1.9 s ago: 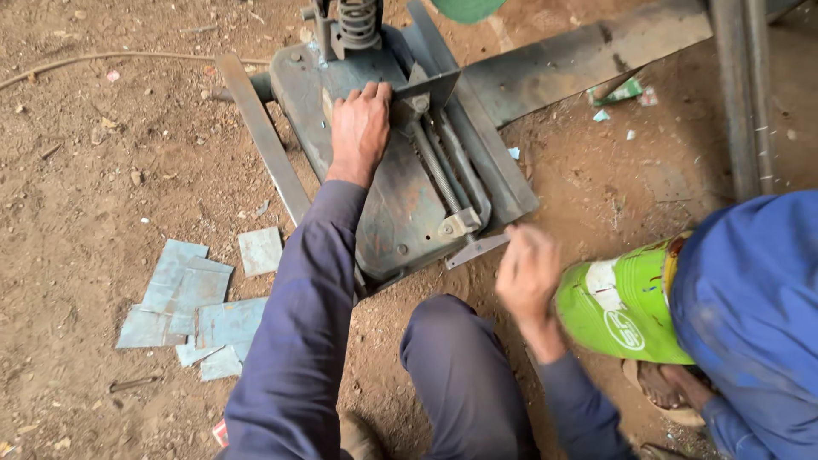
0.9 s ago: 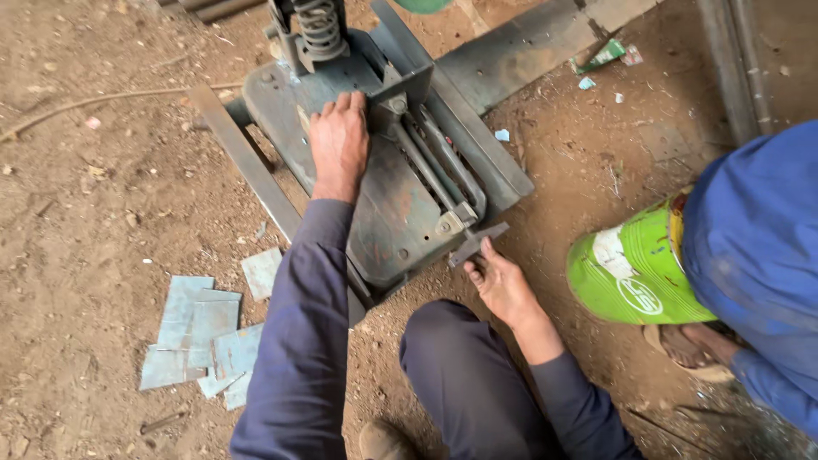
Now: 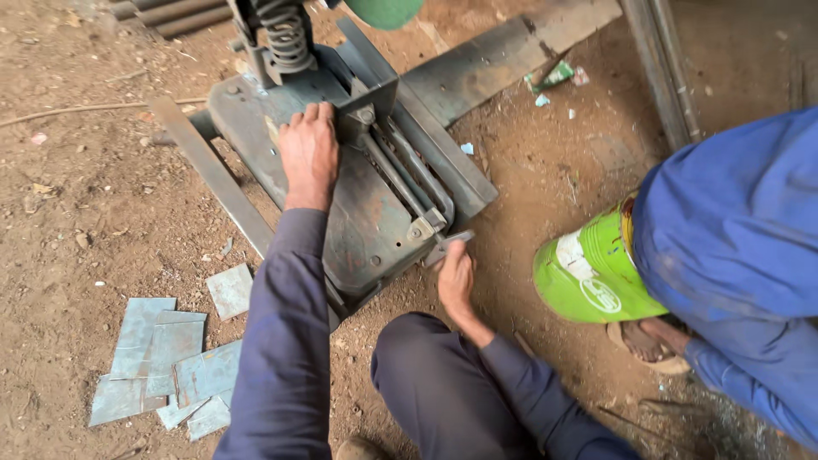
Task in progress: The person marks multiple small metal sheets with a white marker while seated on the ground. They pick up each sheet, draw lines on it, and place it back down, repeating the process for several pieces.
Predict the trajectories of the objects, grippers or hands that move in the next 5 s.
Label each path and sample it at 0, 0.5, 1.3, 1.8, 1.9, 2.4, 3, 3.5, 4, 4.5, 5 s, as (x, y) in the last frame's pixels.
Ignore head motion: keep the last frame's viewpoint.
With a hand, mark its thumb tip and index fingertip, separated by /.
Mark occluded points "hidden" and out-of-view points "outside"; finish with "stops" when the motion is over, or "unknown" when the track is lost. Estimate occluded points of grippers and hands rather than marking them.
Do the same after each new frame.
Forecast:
left hand: (325, 125)/(326, 117) (322, 126)/(325, 119) (323, 130)/(326, 121) (399, 264)/(396, 236) (428, 289)/(411, 259) (450, 270)/(424, 248) (436, 280)/(409, 251) (435, 288)/(407, 270) (342, 355)/(334, 323) (325, 322)/(316, 305) (307, 327)/(295, 311)
right hand: (457, 236)/(440, 251) (447, 266)/(473, 227) (474, 251)/(440, 252) (466, 204)/(470, 188) (441, 190)/(448, 177) (438, 185)/(436, 178) (448, 189)/(446, 173) (458, 189)/(461, 174) (463, 248)/(466, 228) (450, 253)/(441, 228) (531, 207)/(535, 191)

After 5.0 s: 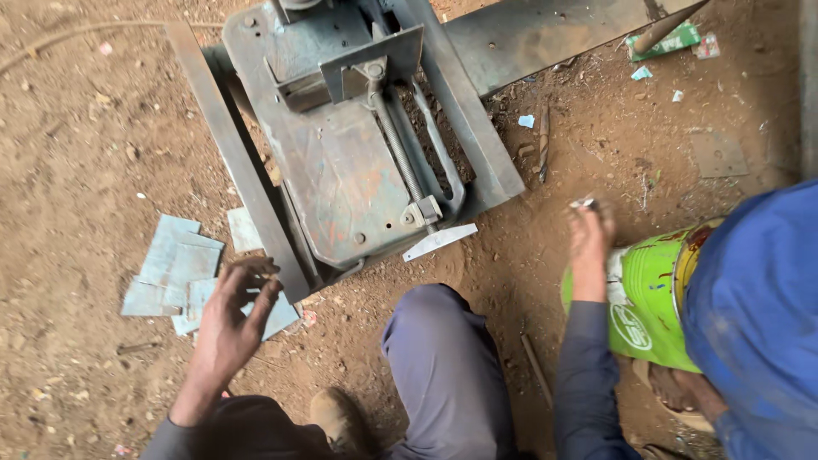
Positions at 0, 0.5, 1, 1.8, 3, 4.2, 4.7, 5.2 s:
small metal block: (584, 206) (438, 74) (432, 73) (429, 75) (415, 81) (421, 78) (432, 78) (421, 76)
left hand: (278, 285)/(272, 266) (269, 291)/(264, 272) (272, 294)/(266, 273) (292, 283)/(290, 269) (304, 286)/(303, 275) (275, 321)/(274, 304) (274, 289)/(273, 275) (291, 260)/(289, 242)
right hand: (574, 203)/(585, 185) (445, 102)/(449, 44) (436, 94)/(425, 35) (430, 100)/(434, 38) (412, 104)/(436, 53) (424, 96)/(438, 48) (434, 72)/(432, 46) (426, 66)/(424, 45)

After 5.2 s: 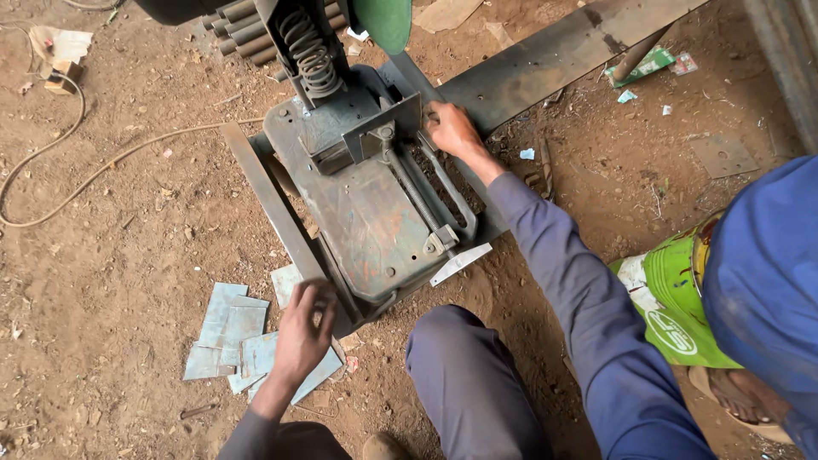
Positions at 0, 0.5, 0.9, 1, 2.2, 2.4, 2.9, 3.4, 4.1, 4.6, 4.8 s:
small metal block: (427, 132) (527, 198) (495, 223) (505, 216) (507, 205) (496, 206) (426, 126) (431, 137) (427, 141) stops
left hand: (335, 301)/(331, 285) (364, 175)/(349, 139) (345, 153)/(351, 132) (348, 156)/(351, 137) (344, 155)/(349, 140) (342, 150)/(348, 135) (347, 150)/(352, 138) (349, 149)/(354, 135) (357, 145)/(357, 115) (350, 176)/(341, 128) (300, 276)/(302, 241)
right hand: (430, 123)/(426, 107) (526, 197)/(520, 180) (507, 213)/(492, 203) (509, 212)/(494, 202) (502, 209)/(497, 201) (502, 194)/(489, 198) (424, 114)/(427, 111) (426, 122)/(430, 124) (427, 125)/(422, 125) (420, 115)/(426, 128) (426, 119)/(424, 130)

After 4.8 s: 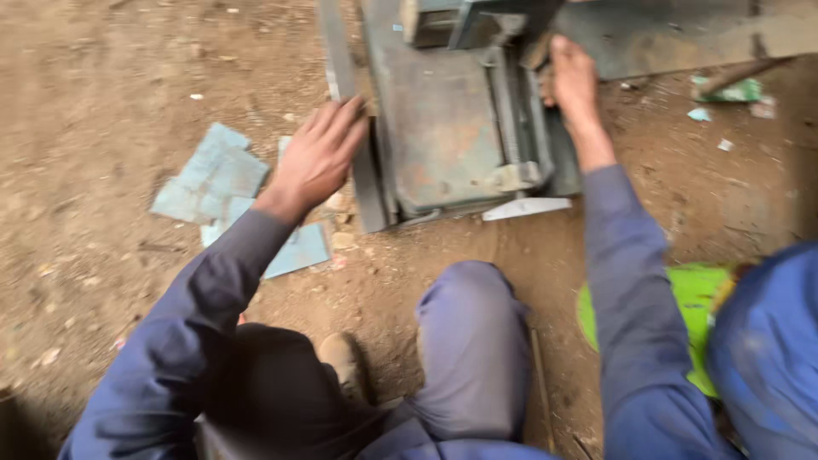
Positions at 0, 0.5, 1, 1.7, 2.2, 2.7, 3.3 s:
light blue metal sheet: (239, 213) (268, 225) (245, 205) (601, 170) (602, 54) (604, 25) (589, 32)
left hand: (347, 146)/(366, 106) (272, 242)/(274, 193) (272, 220)/(232, 188) (581, 160)/(552, 128) (543, 54)/(539, 55) (536, 55)/(536, 51) (533, 63)/(534, 60)
right hand: (557, 27)/(542, 41) (650, 266)/(635, 265) (428, 288)/(422, 261) (596, 177)/(598, 160) (610, 36)/(639, 8) (592, 5)/outside (594, 10)/outside

